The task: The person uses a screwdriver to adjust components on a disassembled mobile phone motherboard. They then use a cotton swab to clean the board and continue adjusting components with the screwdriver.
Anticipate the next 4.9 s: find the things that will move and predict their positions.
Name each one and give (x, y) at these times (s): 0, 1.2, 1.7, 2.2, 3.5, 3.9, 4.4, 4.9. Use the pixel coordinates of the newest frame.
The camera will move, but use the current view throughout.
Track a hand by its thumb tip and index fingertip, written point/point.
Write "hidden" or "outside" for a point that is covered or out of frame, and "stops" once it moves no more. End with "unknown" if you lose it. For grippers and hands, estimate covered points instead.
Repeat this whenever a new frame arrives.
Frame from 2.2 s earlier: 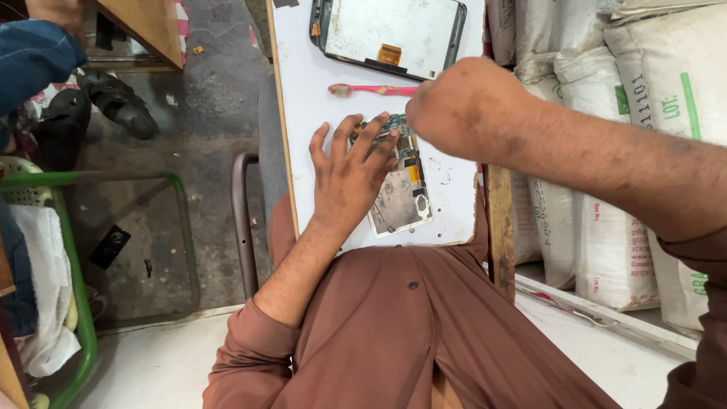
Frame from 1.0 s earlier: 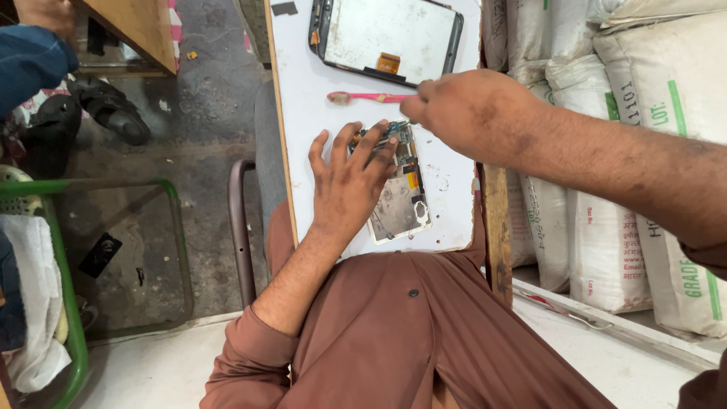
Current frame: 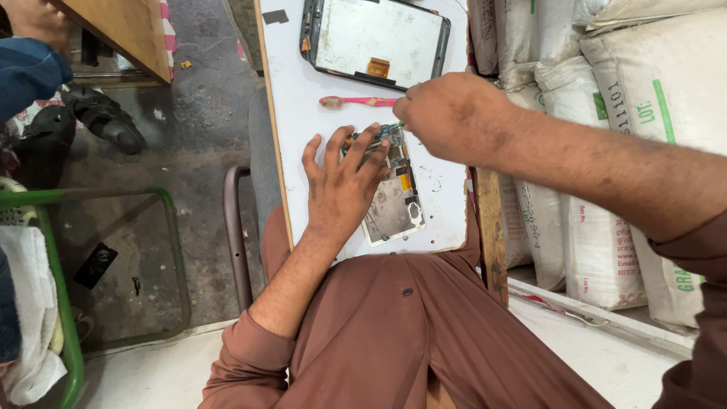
right hand: (432, 122)/(423, 116) (418, 127)/(400, 119) (416, 126)/(404, 121) (413, 132)/(397, 127) (427, 135)/(429, 130) (432, 135)/(423, 126) (426, 137)/(427, 134) (429, 126)/(422, 123)

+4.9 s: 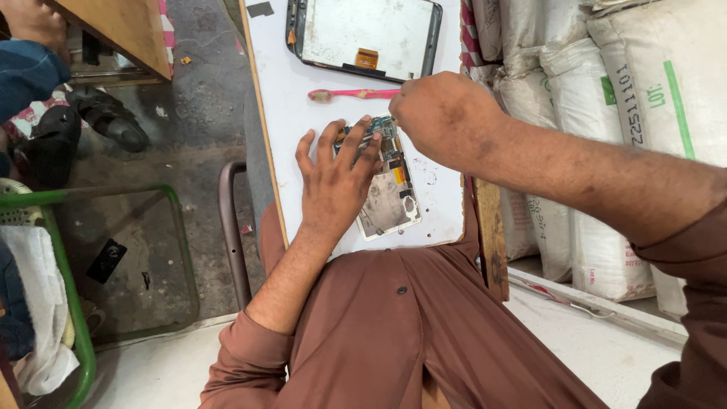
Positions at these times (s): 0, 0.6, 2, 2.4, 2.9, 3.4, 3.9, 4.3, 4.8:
green and black precision screwdriver: hidden (409, 109) (444, 133) (425, 137) (412, 137) (408, 140) (412, 136) stops
left hand: (377, 165)/(377, 138) (377, 167)/(378, 136) (334, 150)/(330, 137) (338, 154)/(331, 136) (342, 154)/(340, 144) (342, 157)/(337, 141) (346, 154)/(339, 139) (349, 156)/(342, 142) (344, 152)/(337, 137)
right hand: (424, 119)/(417, 116) (428, 117)/(427, 103) (432, 137)/(424, 120) (409, 138)/(404, 122) (400, 141)/(392, 125) (401, 146)/(388, 131) (403, 144)/(389, 129) stops

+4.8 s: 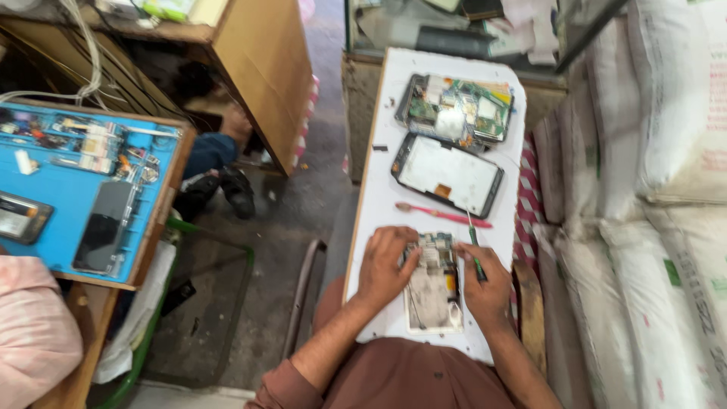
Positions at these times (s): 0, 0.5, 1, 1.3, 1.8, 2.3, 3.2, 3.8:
green and black precision screwdriver: (476, 252) (484, 260) (472, 262) (469, 261) (474, 262) (469, 261) (453, 263) (452, 264)
left hand: (417, 251)/(415, 238) (398, 254)/(401, 245) (417, 275)/(417, 242) (424, 277)/(417, 228) (424, 269)/(431, 226) (425, 269)/(431, 228) (413, 267)/(412, 243) (414, 268)/(412, 244)
right hand: (466, 254)/(461, 243) (476, 268)/(470, 251) (469, 282)/(460, 260) (467, 283)/(457, 261) (470, 280)/(461, 261) (467, 282)/(457, 260) (453, 282)/(442, 264) (454, 283)/(442, 269)

